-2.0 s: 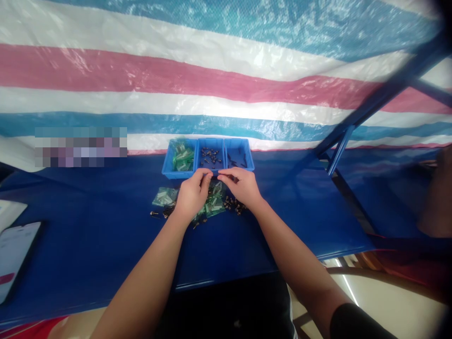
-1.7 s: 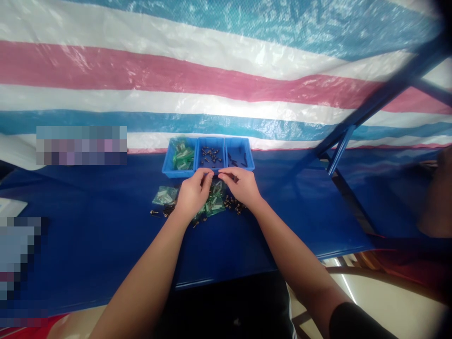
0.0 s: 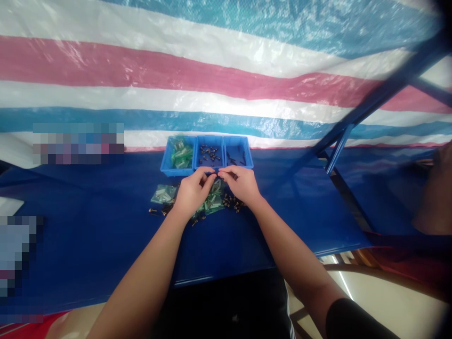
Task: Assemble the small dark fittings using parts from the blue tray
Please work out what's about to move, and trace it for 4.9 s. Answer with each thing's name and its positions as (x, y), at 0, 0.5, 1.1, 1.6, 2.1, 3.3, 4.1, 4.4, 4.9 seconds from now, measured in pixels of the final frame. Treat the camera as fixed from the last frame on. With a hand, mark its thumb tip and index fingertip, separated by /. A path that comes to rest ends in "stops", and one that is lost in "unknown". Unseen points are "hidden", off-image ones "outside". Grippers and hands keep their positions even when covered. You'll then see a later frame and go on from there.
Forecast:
small dark fitting: (217, 171) (216, 171) (218, 171) (215, 171) (215, 171) (233, 160) hidden hidden hidden
right hand: (220, 173)/(218, 172) (218, 175)/(217, 168) (221, 171)/(219, 173) (219, 176)/(218, 171) (219, 175)/(217, 171) (234, 162)/(234, 157) (238, 214)/(236, 200) (232, 208)/(230, 198) (235, 234)/(232, 228)

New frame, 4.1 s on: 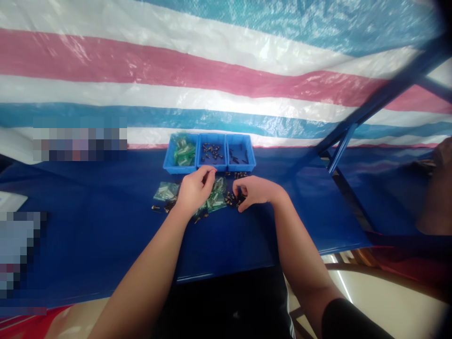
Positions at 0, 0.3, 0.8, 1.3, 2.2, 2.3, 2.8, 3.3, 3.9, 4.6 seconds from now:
small dark fitting with brass tip: hidden hidden hidden hidden (228, 186) (226, 184) (223, 174) (221, 171) stops
right hand: (240, 213)/(238, 198) (234, 206)/(232, 196) (237, 231)/(234, 226) (235, 200)/(236, 193) (230, 191)/(233, 191) (228, 186)/(230, 186) (224, 178)/(224, 179) (224, 172)/(222, 172) (221, 173)/(224, 172) (219, 175)/(220, 171)

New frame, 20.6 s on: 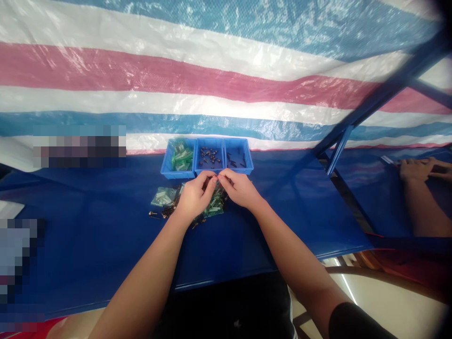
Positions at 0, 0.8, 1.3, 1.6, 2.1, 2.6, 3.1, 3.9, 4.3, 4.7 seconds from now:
small dark fitting: hidden hidden hidden hidden hidden hidden (228, 192) (216, 178) stops
left hand: (216, 180)/(216, 178) (216, 180)/(216, 180) (208, 176)/(211, 177) (209, 176)/(212, 178) (205, 174)/(209, 177) (207, 175)/(210, 178) (208, 176)/(211, 179) (214, 181)/(217, 177) stops
right hand: (220, 178)/(219, 184) (220, 178)/(217, 178) (218, 181)/(221, 186) (215, 189)/(219, 193) (222, 175)/(219, 173) (234, 190)/(234, 188) (236, 193)/(231, 191) (219, 182)/(216, 181) (217, 178)/(220, 175) (218, 179)/(221, 177)

